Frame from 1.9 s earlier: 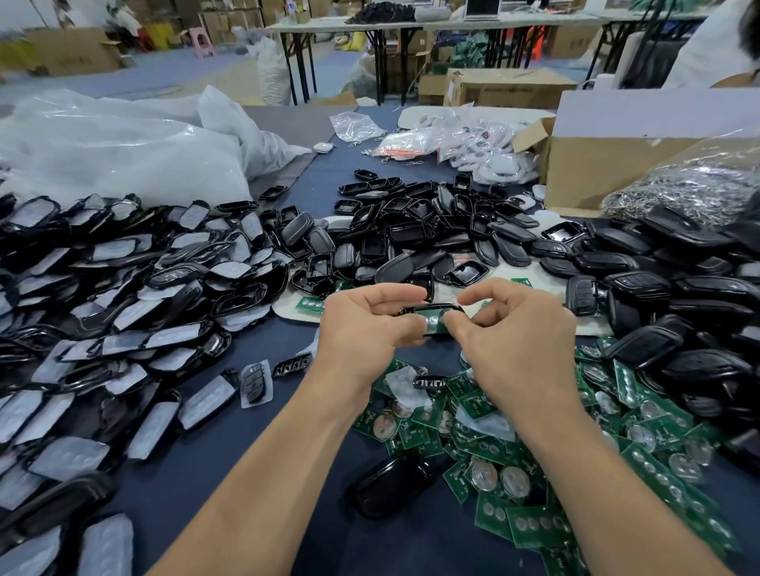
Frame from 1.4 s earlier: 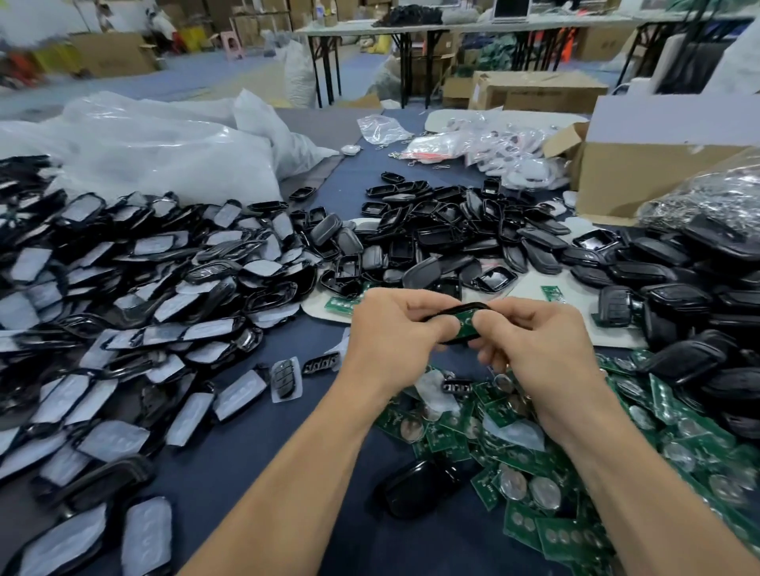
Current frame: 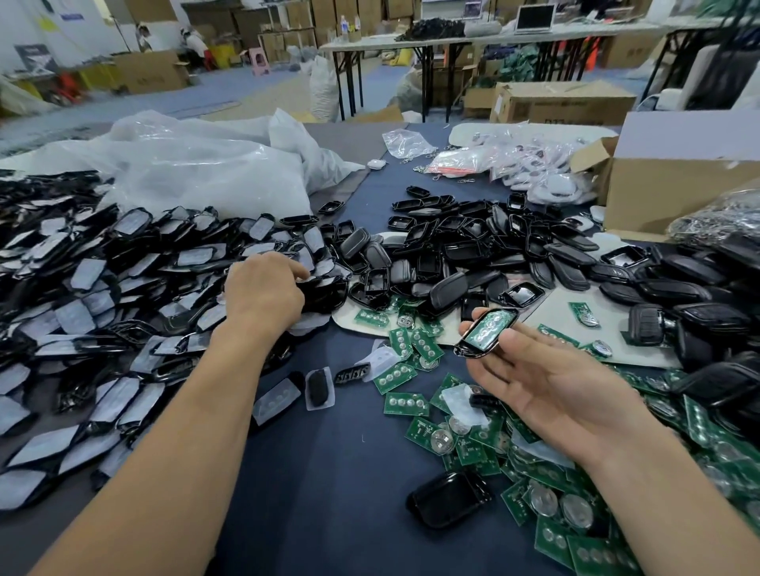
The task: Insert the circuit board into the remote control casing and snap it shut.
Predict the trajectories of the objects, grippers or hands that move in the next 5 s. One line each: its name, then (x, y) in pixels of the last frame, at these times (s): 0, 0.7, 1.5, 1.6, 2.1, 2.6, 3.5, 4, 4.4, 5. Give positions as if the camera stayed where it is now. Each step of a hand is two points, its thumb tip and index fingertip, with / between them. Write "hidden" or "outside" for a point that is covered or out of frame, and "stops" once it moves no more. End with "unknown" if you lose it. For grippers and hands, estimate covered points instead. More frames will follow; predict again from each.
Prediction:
green circuit board: (488, 330) (500, 326) (505, 330) (502, 331) (519, 327) (517, 321) (495, 344) (485, 353) (491, 361) (491, 361)
black remote back casing: (486, 334) (498, 330) (503, 335) (500, 335) (517, 328) (515, 325) (496, 348) (484, 357) (491, 366) (491, 366)
black remote front cover with gray button pad: (304, 285) (443, 308) (463, 315) (459, 314) (472, 338) (464, 335) (476, 325) (467, 319) (488, 333) (485, 334)
left hand: (284, 287)/(308, 269) (441, 304)/(449, 298) (460, 316)/(465, 317) (461, 317)/(458, 314) (458, 326)/(463, 309) (454, 346)/(454, 330) (465, 341)/(464, 330) (455, 331)/(452, 312) (474, 350)/(471, 329) (488, 352)/(487, 321)
right hand: (493, 338)/(480, 329) (502, 336)/(498, 325) (500, 343)/(476, 325) (493, 346)/(477, 324) (487, 339)/(487, 326) (506, 322)/(500, 323) (488, 330)/(489, 320) (482, 345)/(488, 329) (488, 335)/(486, 313) (494, 343)/(495, 325)

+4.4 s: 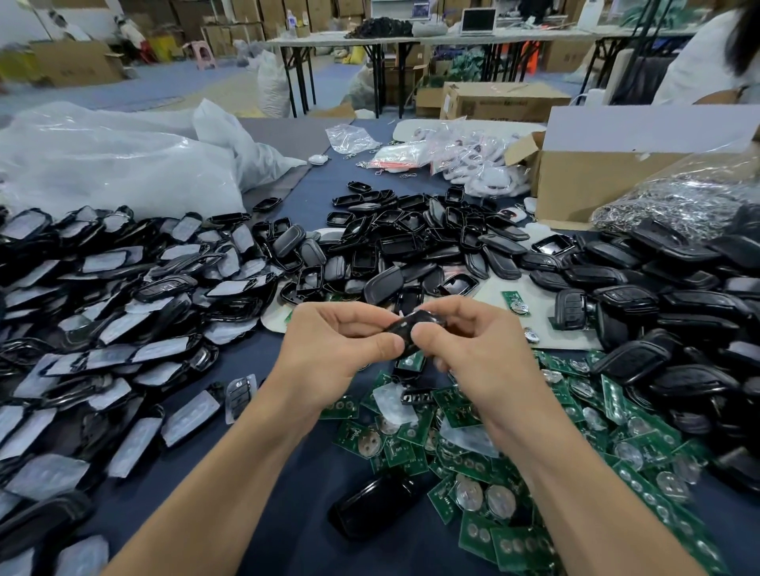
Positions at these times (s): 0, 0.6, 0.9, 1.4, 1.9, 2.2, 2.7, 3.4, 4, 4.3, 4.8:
green circuit board: (411, 361) (411, 361) (411, 361) (411, 361) (411, 361) (411, 361) (411, 361) (411, 361) (402, 311) (404, 320) hidden
black remote back casing: (410, 367) (410, 367) (410, 367) (410, 367) (410, 367) (410, 367) (410, 367) (410, 367) (402, 315) (406, 319) (424, 323)
black remote front cover with gray button pad: (413, 328) (410, 329) (407, 325) (409, 323) (407, 318) (398, 315) (397, 301) (446, 311) (451, 316) (438, 317) (432, 324)
left hand: (401, 345)/(398, 324) (413, 347)/(410, 315) (412, 344)/(400, 315) (406, 345)/(409, 301) (409, 339)/(410, 300) (396, 340)/(398, 305) (394, 313)/(393, 284) (385, 308)/(389, 293) (406, 313)/(411, 287) (395, 306)/(393, 291) (415, 329)/(419, 296)
right hand: (411, 330)/(410, 307) (421, 337)/(421, 318) (427, 332)/(420, 313) (428, 334)/(430, 313) (419, 324)/(423, 311) (415, 316)/(416, 314) (419, 313)/(433, 326) (448, 317)/(444, 288) (451, 321)/(445, 292) (429, 325)/(430, 296) (420, 342)/(426, 304)

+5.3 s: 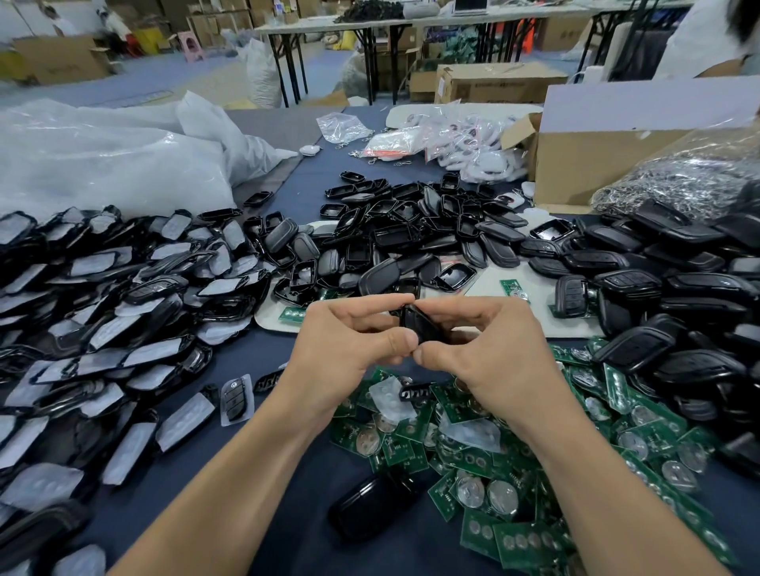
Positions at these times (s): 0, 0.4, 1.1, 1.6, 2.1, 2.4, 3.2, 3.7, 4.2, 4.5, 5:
green circuit board: hidden hidden hidden hidden (398, 316) (371, 322) (355, 320) (356, 320) (353, 327) (352, 331) (385, 332)
black remote back casing: (420, 327) (420, 322) (413, 321) (414, 325) (399, 321) (374, 326) (355, 322) (356, 321) (348, 316) (349, 334) (388, 335)
black remote front cover with gray button pad: (426, 324) (426, 321) (417, 319) (420, 322) (429, 313) (431, 319) (412, 341) (408, 341) (409, 335) (416, 317) (400, 321)
left hand: (422, 336)/(413, 293) (422, 337)/(408, 292) (402, 326)/(401, 293) (400, 320)/(397, 291) (387, 316)/(397, 287) (367, 321)/(394, 297) (394, 320)/(392, 317) (394, 312)/(390, 315) (395, 299)/(399, 307) (348, 313)/(386, 298) (374, 312)/(384, 298)
right hand: (416, 353)/(412, 306) (411, 347)/(410, 300) (418, 321)/(410, 294) (401, 349)/(390, 298) (426, 328)/(408, 306) (431, 331)/(410, 319) (412, 348)/(385, 337) (409, 343)/(384, 339) (417, 326)/(387, 331) (431, 310)/(401, 305) (400, 333)/(393, 308)

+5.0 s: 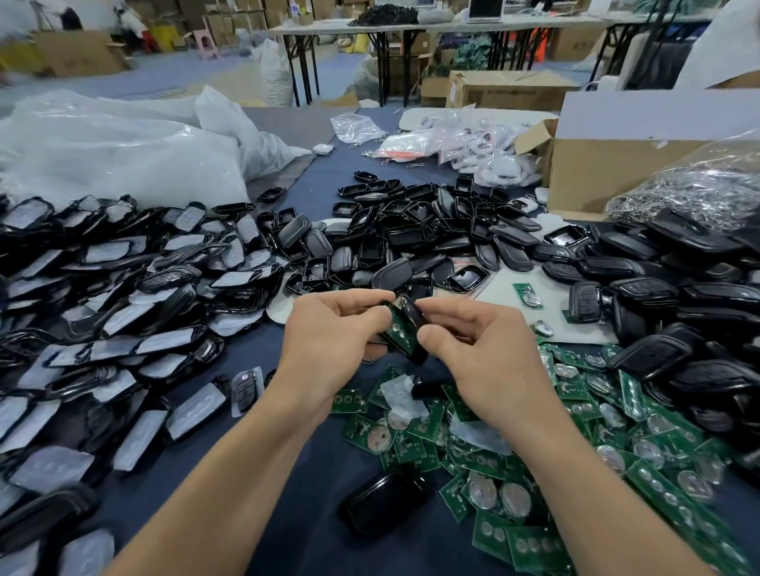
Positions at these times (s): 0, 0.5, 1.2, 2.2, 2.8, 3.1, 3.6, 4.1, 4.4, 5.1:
black remote back casing: (403, 331) (417, 324) (426, 324) (425, 337) (418, 331) (406, 332) (564, 244) hidden hidden hidden
black remote front cover with gray button pad: (416, 318) (422, 322) (429, 322) (426, 334) (418, 329) (406, 330) (564, 243) hidden hidden hidden
black remote back casing: (467, 278) (467, 278) (467, 278) (467, 278) (467, 278) (467, 278) (467, 278) (458, 279) (445, 286) (393, 342)
left hand: (388, 309)/(399, 295) (405, 335)/(410, 296) (416, 311)/(419, 290) (417, 318)/(428, 309) (422, 298)/(445, 300) (401, 293)/(429, 307) (348, 268)/(399, 292) (297, 255)/(337, 280) (361, 279)/(375, 270) (357, 306)/(382, 282)
right hand: (415, 331)/(409, 305) (410, 335)/(410, 281) (416, 345)/(417, 306) (424, 330)/(424, 314) (420, 330)/(419, 319) (408, 334)/(413, 324) (555, 257)/(526, 250) (457, 299)/(453, 263) (467, 272)/(443, 269) (414, 345)/(392, 299)

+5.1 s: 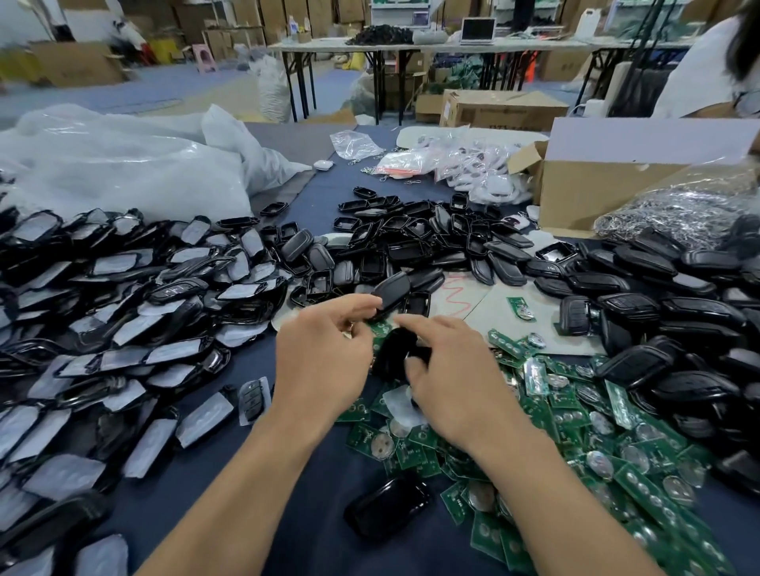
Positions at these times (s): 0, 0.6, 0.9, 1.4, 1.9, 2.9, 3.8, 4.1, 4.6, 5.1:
black remote back casing: (395, 353) (393, 312) (350, 297) (354, 304) (380, 327) (398, 331) (418, 316) (413, 307) (421, 328) (422, 334)
green circuit board: hidden hidden (385, 347) (415, 312) (423, 333) (425, 332) (431, 327) (427, 329) (424, 334) (425, 337)
left hand: (360, 318)/(385, 296) (404, 318)/(415, 290) (341, 286)/(369, 282) (344, 281)/(375, 294) (384, 328)/(395, 301) (390, 327)/(394, 301) (406, 357)/(437, 322) (393, 333)/(423, 302) (398, 341)/(433, 314) (403, 348)/(434, 321)
right hand: (415, 355)/(394, 311) (403, 323)/(401, 328) (391, 361)/(379, 344) (417, 320)/(424, 320) (412, 338)/(418, 338) (424, 328)/(411, 322) (434, 320)/(436, 321) (428, 320)/(432, 320) stops

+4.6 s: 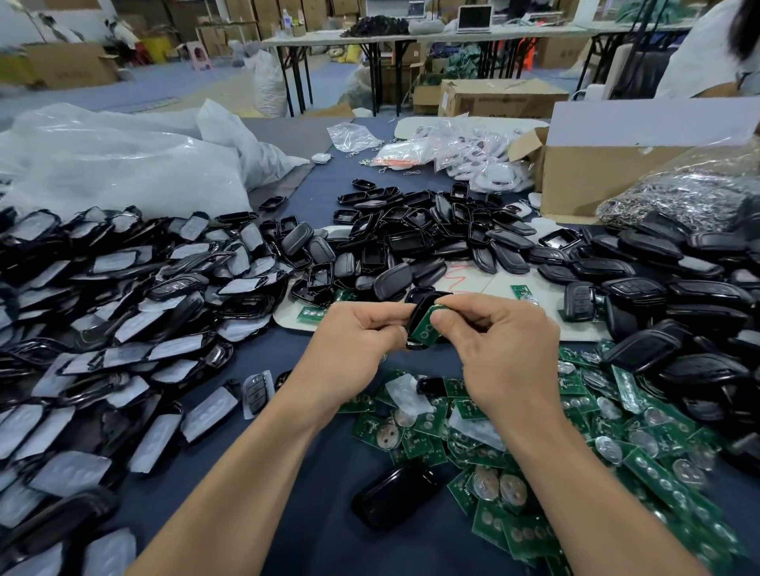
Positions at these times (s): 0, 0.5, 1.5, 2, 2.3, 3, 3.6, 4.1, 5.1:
black remote back casing: (424, 317) (425, 323) (425, 320) (416, 334) (330, 279) (191, 292) (354, 316) (352, 310) (377, 311)
green circuit board: (426, 324) (428, 327) (428, 316) (418, 329) (330, 274) (200, 293) (353, 315) (352, 305) (377, 310)
black remote front cover with gray button pad: hidden hidden hidden hidden hidden (243, 302) (398, 317) (401, 321) (413, 319)
left hand: (401, 332)/(435, 304) (406, 339)/(437, 310) (418, 339)/(429, 311) (421, 344)/(442, 326) (338, 288)/(333, 269) (185, 291)/(181, 284) (357, 316)/(380, 295) (383, 317)/(381, 295) (372, 306)/(395, 281)
right hand: (433, 313)/(432, 304) (430, 314)/(433, 305) (420, 315)/(425, 304) (425, 334)/(420, 320) (415, 315)/(401, 297) (265, 301)/(246, 298) (406, 325)/(391, 332) (428, 321)/(435, 291) (405, 331)/(406, 305)

